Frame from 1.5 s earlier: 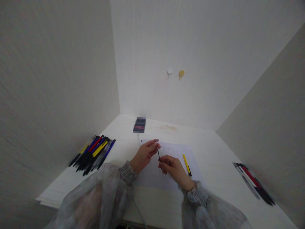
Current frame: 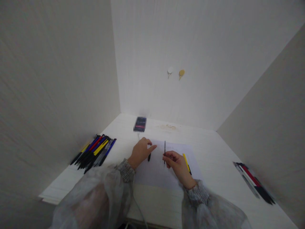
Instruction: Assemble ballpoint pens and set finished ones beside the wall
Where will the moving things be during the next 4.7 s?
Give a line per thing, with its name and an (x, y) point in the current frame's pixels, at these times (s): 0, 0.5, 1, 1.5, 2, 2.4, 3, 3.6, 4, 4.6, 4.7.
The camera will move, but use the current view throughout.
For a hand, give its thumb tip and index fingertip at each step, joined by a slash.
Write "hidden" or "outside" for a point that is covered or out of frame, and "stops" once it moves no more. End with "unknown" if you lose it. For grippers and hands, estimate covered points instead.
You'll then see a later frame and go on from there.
thin ink refill: (164, 153) (165, 153) (161, 157) (160, 156) (162, 151) (164, 151) (166, 159) (163, 144) (157, 144) (156, 149) (156, 148)
black pen grip tip: (149, 157) (151, 151) (152, 138) (154, 139) (154, 139) (158, 147) (161, 157) (158, 153) (155, 152) stops
left hand: (157, 147)/(153, 146) (156, 154)/(149, 155) (152, 137)/(154, 139) (154, 139)/(156, 140) (157, 141)/(157, 142) (163, 151)/(163, 149) (167, 164)/(166, 159) (162, 155)/(163, 147) (160, 154)/(162, 146) (165, 154)/(164, 154) (165, 155)/(164, 155)
right hand: (163, 157)/(164, 157) (164, 157)/(164, 157) (161, 161)/(161, 160) (161, 162)/(160, 161) (165, 157)/(165, 156) (169, 154)/(169, 152) (168, 156)/(172, 148) (183, 148)/(182, 149) (177, 161)/(176, 161) (174, 160)/(173, 160) (172, 160)/(171, 159)

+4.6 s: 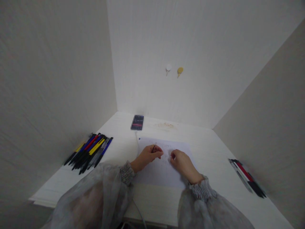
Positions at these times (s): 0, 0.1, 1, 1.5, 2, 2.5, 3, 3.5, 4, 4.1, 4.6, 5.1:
yellow pen barrel: (185, 162) (185, 162) (185, 162) (182, 155) (167, 155) (166, 156) (166, 156) (173, 150) (173, 149) (173, 149) (172, 150) (167, 154)
thin ink refill: (154, 147) (155, 147) (151, 144) (149, 143) (150, 143) (151, 144) (151, 146) (153, 138) (157, 145) (157, 145) (158, 147) hidden
black pen grip tip: (152, 151) (153, 151) (150, 149) (148, 148) (149, 148) (151, 148) (151, 149) (152, 144) (154, 146) (154, 146) (155, 147) (157, 151)
left hand: (164, 152)/(162, 152) (164, 153)/(162, 153) (163, 151)/(161, 150) (161, 148)/(160, 148) (162, 149)/(161, 148) (162, 151)/(162, 150) (163, 153)/(163, 149) (155, 144)/(154, 143) (155, 146)/(156, 147) (155, 146)/(157, 147) (153, 150)/(158, 148) (154, 154)/(160, 147)
right hand: (173, 158)/(171, 158) (171, 158)/(169, 157) (183, 153)/(186, 154) (181, 155)/(182, 157) (168, 157)/(167, 158) (168, 157)/(167, 158) (167, 157)/(166, 157) (175, 148)/(173, 147) (174, 149)/(172, 148) (173, 150)/(171, 148) (172, 151)/(169, 150) (170, 154)/(167, 153)

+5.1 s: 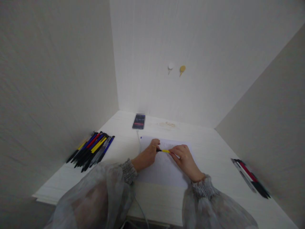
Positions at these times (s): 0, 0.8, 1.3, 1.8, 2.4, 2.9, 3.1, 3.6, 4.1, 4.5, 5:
yellow pen barrel: (169, 152) (168, 155) (169, 149) (169, 149) (169, 149) (170, 149) (170, 149) (170, 150) (170, 148) (171, 147) (205, 148)
black pen grip tip: (159, 150) (160, 152) (156, 147) (154, 146) (154, 148) (154, 147) (154, 148) (154, 147) (155, 148) (157, 151) (189, 156)
left hand: (155, 153)/(161, 145) (161, 154)/(164, 152) (158, 148)/(160, 146) (158, 149)/(159, 140) (158, 150)/(160, 140) (158, 150)/(160, 141) (158, 150)/(160, 141) (159, 151)/(160, 141) (159, 151)/(160, 142) (163, 156)/(162, 143) (156, 147)/(156, 144)
right hand: (171, 153)/(169, 152) (170, 153)/(168, 153) (173, 153)/(172, 150) (173, 151)/(173, 150) (174, 151)/(175, 144) (174, 151)/(173, 148) (174, 151)/(173, 147) (173, 152)/(173, 147) (175, 147)/(174, 147) (173, 147)/(173, 145) (215, 142)/(207, 148)

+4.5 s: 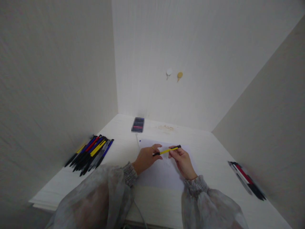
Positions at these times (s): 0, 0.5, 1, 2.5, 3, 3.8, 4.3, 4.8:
yellow pen barrel: (170, 149) (203, 151) (203, 151) (176, 157) (178, 155) (201, 147) (199, 146) (190, 145)
black pen grip tip: (156, 154) (188, 159) (188, 159) (163, 159) (166, 163) (187, 151) (186, 154) (191, 159)
left hand: (162, 159)/(162, 146) (155, 150)/(155, 147) stops
right hand: (172, 150)/(172, 148) (212, 145)/(205, 150) (211, 146)/(202, 147) (165, 157)/(165, 159) (167, 158)/(169, 160) (215, 145)/(200, 149) (205, 142)/(195, 145) (187, 149)/(185, 150)

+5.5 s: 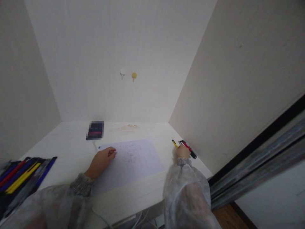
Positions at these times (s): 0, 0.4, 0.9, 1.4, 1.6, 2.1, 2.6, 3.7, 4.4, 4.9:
yellow pen barrel: (169, 142) (180, 145) (181, 145) stops
blue pen barrel: (48, 169) (48, 169) (48, 169) (48, 169) (48, 169) (54, 166) (60, 163) (133, 145) (129, 145) (126, 147)
black pen grip tip: (33, 189) (33, 189) (33, 189) (33, 189) (33, 189) hidden hidden (118, 154) (114, 144) (112, 145)
left hand: (116, 152)/(116, 152) (116, 152)/(116, 152) (116, 153)/(116, 152) (115, 150)/(117, 150) (110, 149)/(112, 147) (68, 162)/(69, 162) (50, 171)/(48, 173) (117, 145)/(120, 150) (110, 142)/(111, 142) (108, 143)/(108, 144)

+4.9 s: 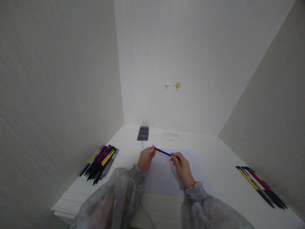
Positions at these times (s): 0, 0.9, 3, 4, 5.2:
blue pen barrel: (169, 155) (170, 154) hidden (189, 153) hidden
black pen grip tip: (157, 149) (157, 148) (153, 147) (155, 165) hidden
thin ink refill: hidden hidden (163, 153) (164, 158) (165, 163)
left hand: (154, 147)/(155, 148) (153, 145)/(153, 147) (151, 144)/(150, 146) (157, 158)/(154, 157) (160, 160)/(161, 161)

